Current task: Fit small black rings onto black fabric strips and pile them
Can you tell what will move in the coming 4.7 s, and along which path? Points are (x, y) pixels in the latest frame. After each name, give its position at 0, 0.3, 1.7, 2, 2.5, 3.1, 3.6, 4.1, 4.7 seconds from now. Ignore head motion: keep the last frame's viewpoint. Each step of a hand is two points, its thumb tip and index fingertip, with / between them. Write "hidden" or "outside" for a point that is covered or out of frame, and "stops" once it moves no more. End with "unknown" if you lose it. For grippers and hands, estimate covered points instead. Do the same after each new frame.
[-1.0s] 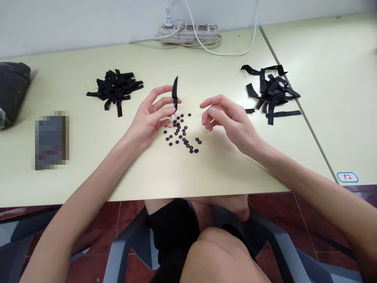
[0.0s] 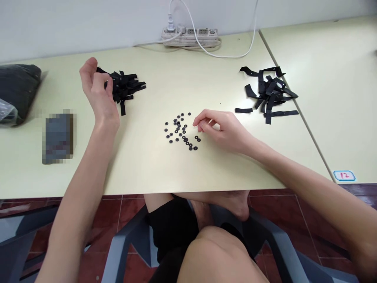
black fabric strip: (244, 110) (244, 110) (243, 109) (237, 108) (235, 108) (232, 96) (190, 84) (186, 108) (172, 106)
right hand: (201, 124)/(196, 129) (193, 142)/(192, 141) (242, 112)/(242, 112) (235, 110)/(236, 109) (234, 109)/(238, 109) (229, 98)/(227, 97) (198, 95)/(194, 100) (196, 109)/(190, 116) (193, 126)/(189, 122)

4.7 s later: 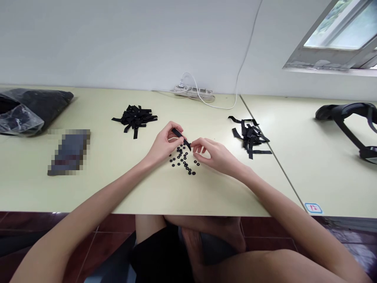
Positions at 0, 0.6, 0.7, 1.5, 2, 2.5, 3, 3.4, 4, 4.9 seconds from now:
black fabric strip: (183, 138) (185, 137) (184, 135) (188, 132) (188, 138) (189, 142) (191, 144) (194, 139) (196, 138) (201, 140)
small black ring: hidden hidden hidden (186, 154) (194, 147) (198, 146) (199, 144) hidden hidden hidden
left hand: (184, 138)/(181, 134) (186, 139)/(182, 133) (187, 138)/(183, 133) (188, 138)/(190, 137) (190, 142)/(190, 132) (192, 140)/(192, 140) (197, 143)/(194, 140) (199, 146)/(197, 139) (198, 149)/(199, 138) (203, 153)/(203, 140)
right hand: (195, 154)/(191, 151) (197, 162)/(198, 165) (197, 162)/(198, 165) (187, 154)/(187, 158) (195, 147)/(195, 148) (197, 147)/(197, 145) stops

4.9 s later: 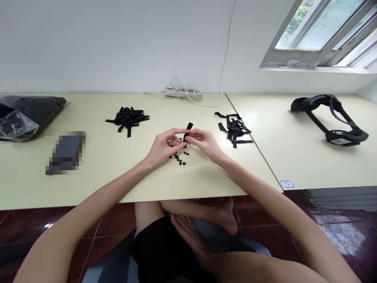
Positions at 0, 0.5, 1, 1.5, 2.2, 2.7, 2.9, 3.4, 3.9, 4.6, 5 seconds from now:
small black ring: (188, 154) (188, 154) (188, 154) (188, 154) (188, 154) (188, 154) (188, 154) (187, 151) (188, 148) (188, 139) hidden
left hand: (189, 143)/(190, 133) (187, 138)/(184, 134) (188, 138)/(184, 139) (187, 139)/(184, 139) (186, 136)/(184, 141) (185, 135)/(181, 139) (182, 133)/(179, 136) (185, 136)/(180, 138) (184, 135)/(180, 138) (191, 139)/(184, 141) (192, 139)/(186, 141)
right hand: (185, 138)/(185, 137) (184, 138)/(188, 136) (184, 139)/(187, 138) (183, 139)/(187, 138) (188, 139)/(185, 143) (187, 142)/(186, 142) (187, 152)/(186, 153) (187, 153)/(188, 155) (188, 148)/(190, 150) (188, 138)/(188, 140) (185, 139)/(189, 137)

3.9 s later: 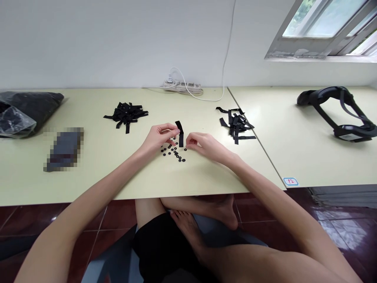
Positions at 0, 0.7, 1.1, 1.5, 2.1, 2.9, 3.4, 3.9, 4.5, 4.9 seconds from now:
black fabric strip: (181, 133) (186, 135) (185, 132) (186, 135) (186, 138) (185, 140) (185, 140) (185, 137) (187, 130) (186, 131)
small black ring: (187, 145) (187, 135) hidden hidden hidden hidden hidden hidden hidden hidden
left hand: (183, 131)/(179, 134) (190, 135)/(183, 137) (191, 135)/(185, 138) (190, 136)/(184, 139) (189, 135)/(185, 138) (190, 138)/(185, 138) (188, 138)/(185, 140) (188, 134)/(185, 138) (188, 135)/(186, 136) (190, 139)/(186, 134)
right hand: (187, 144)/(189, 146) (187, 135)/(187, 136) (184, 135)/(188, 134) (184, 135)/(189, 136) (184, 136)/(188, 140) (185, 137)/(190, 141) (184, 137)/(191, 142) (186, 134)/(189, 140) (187, 136)/(188, 136) (187, 136)/(191, 131)

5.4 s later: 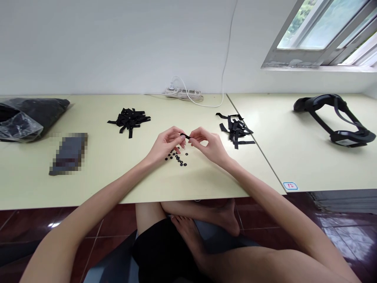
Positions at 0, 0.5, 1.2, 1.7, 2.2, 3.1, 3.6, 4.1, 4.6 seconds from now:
black fabric strip: (186, 136) (187, 136) (167, 118) (138, 109) hidden hidden hidden hidden hidden
black fabric strip: hidden hidden hidden hidden hidden (238, 115) (196, 137) (189, 142) (187, 143)
left hand: (188, 137)/(185, 137) (188, 136)/(183, 135) (167, 122)/(162, 121) (137, 107)/(132, 112) (127, 121)/(127, 120) (162, 128)/(166, 131) (184, 145)/(186, 140) (188, 147)/(185, 145) (190, 149)/(187, 144)
right hand: (190, 140)/(191, 140) (190, 140)/(191, 136) (192, 139)/(191, 138) (199, 135)/(195, 135) (245, 121)/(241, 119) (238, 114)/(234, 111) (194, 129)/(198, 129) (184, 140)/(190, 139) (187, 135)/(191, 136)

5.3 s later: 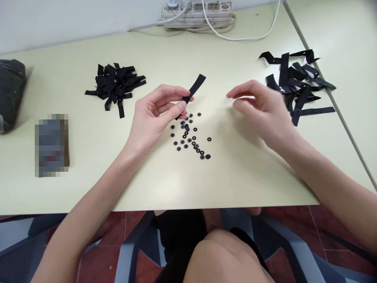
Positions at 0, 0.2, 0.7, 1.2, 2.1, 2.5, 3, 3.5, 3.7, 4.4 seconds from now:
black fabric strip: (190, 95) (184, 95) (184, 97) (182, 94) (183, 94) (184, 95) (186, 98) (196, 109) (198, 109) (206, 108)
left hand: (189, 104)/(188, 99) (187, 102)/(185, 95) (185, 100)/(188, 95) (179, 102)/(184, 93) (180, 102)/(185, 93) (181, 103)/(186, 94) (185, 103)/(189, 97) (195, 115)/(198, 106) (196, 117)/(200, 107) (209, 122)/(210, 108)
right hand: (234, 105)/(229, 101) (210, 130)/(195, 130) (203, 140)/(182, 135) (211, 128)/(192, 129) (218, 119)/(206, 120) (215, 120)/(207, 121) (212, 117)/(210, 124) (205, 118)/(208, 119) (204, 122)/(208, 120) (211, 117)/(209, 118)

